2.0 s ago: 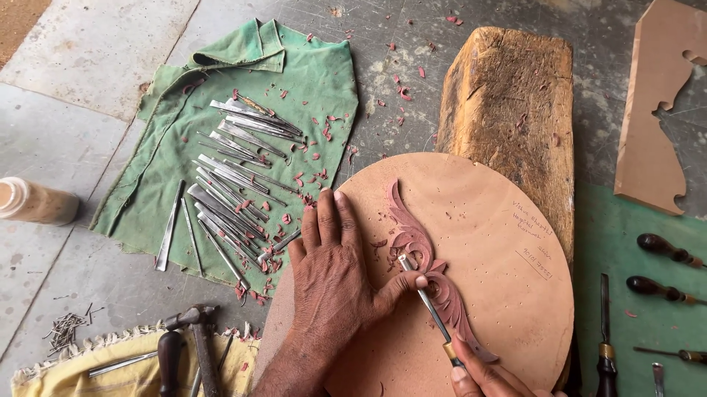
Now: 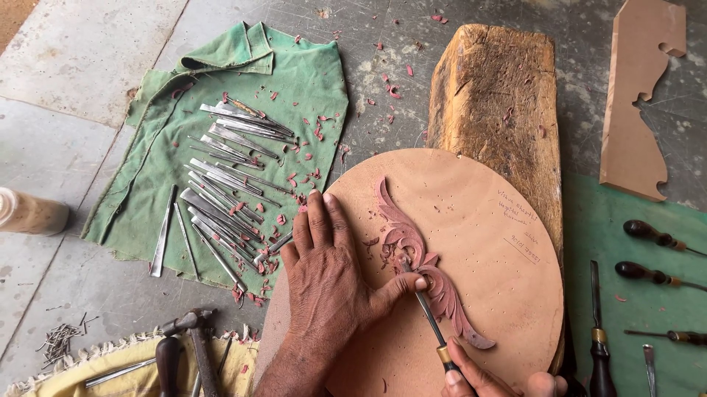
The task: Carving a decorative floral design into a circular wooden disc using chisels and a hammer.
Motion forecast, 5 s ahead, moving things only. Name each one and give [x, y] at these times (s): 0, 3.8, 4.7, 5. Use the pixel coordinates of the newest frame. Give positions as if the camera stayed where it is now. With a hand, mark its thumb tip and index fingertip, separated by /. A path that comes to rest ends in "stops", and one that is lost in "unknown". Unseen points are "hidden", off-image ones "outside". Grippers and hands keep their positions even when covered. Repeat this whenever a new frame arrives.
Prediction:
right hand: [467, 374]/[469, 356] [446, 386]/[461, 368] [458, 377]/[463, 357] [459, 372]/[471, 356]

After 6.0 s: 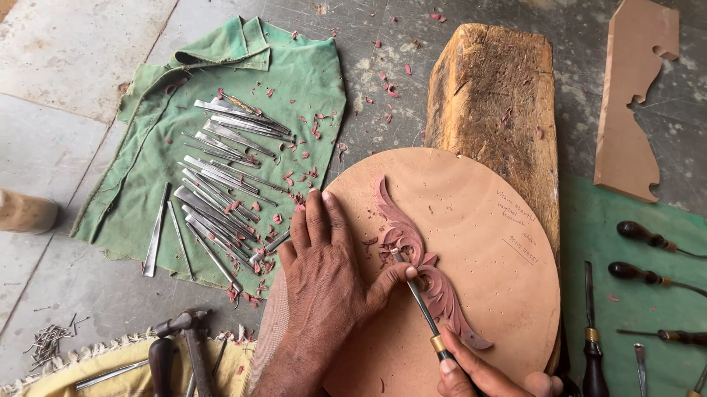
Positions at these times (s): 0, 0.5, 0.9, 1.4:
carving chisel with dark handle and brass ferrule: [432, 328] [434, 330] [436, 333] [446, 345]
left hand: [416, 273]/[320, 198] [414, 276]/[318, 197] [413, 278]/[320, 202] [419, 289]/[322, 199]
right hand: [447, 368]/[454, 348] [450, 370]/[455, 342] [456, 373]/[461, 346] [471, 377]/[470, 348]

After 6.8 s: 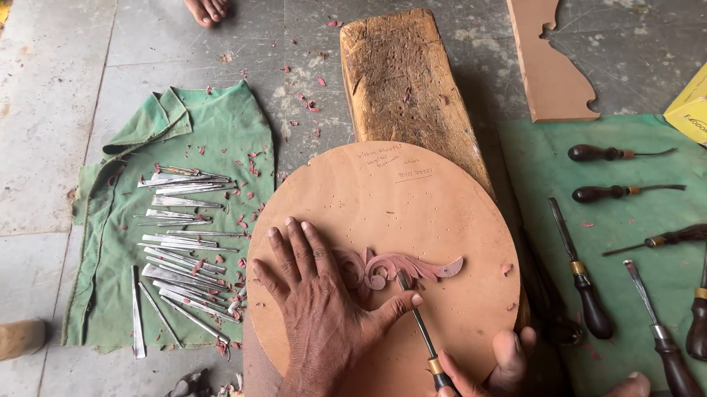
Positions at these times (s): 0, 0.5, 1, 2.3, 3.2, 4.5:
round wooden disc with floral carving: [383, 272] [384, 268] [380, 270] [380, 270] [374, 281] [398, 272]
carving chisel with dark handle and brass ferrule: hidden hidden [430, 351] hidden [527, 337] [461, 373]
left hand: [418, 300]/[299, 228] [415, 295]/[298, 228] [410, 295]/[296, 230] [403, 285]/[293, 230] [371, 255]/[285, 205] [362, 253]/[285, 189]

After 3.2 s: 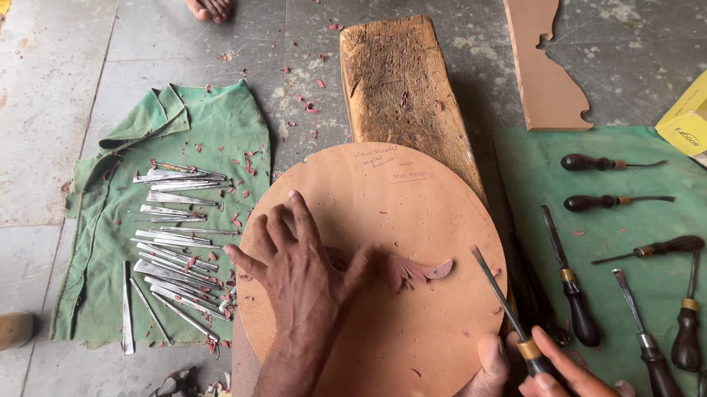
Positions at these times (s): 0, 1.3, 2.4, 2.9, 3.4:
round wooden disc with floral carving: [372, 272] [396, 264] [396, 257] stops
carving chisel with dark handle and brass ferrule: [520, 332] [454, 367] hidden hidden [437, 339]
left hand: [370, 247]/[284, 195] [361, 245]/[285, 179] [441, 287]/[339, 208] [441, 288]/[340, 208] [431, 282]/[336, 210]
right hand: [536, 375]/[525, 337] [615, 378]/[543, 360] unknown

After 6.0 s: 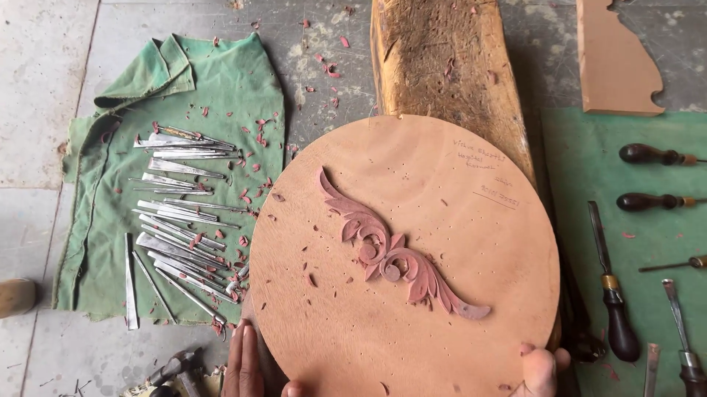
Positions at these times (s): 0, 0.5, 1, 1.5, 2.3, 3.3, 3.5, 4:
round wooden disc with floral carving: [404, 262] [410, 265] [400, 273] [423, 287] [412, 281] stops
carving chisel with dark handle and brass ferrule: hidden hidden outside [537, 356] [474, 358] [468, 329] [477, 347] [478, 353]
left hand: [294, 365]/[240, 332] [291, 355]/[270, 332] unknown

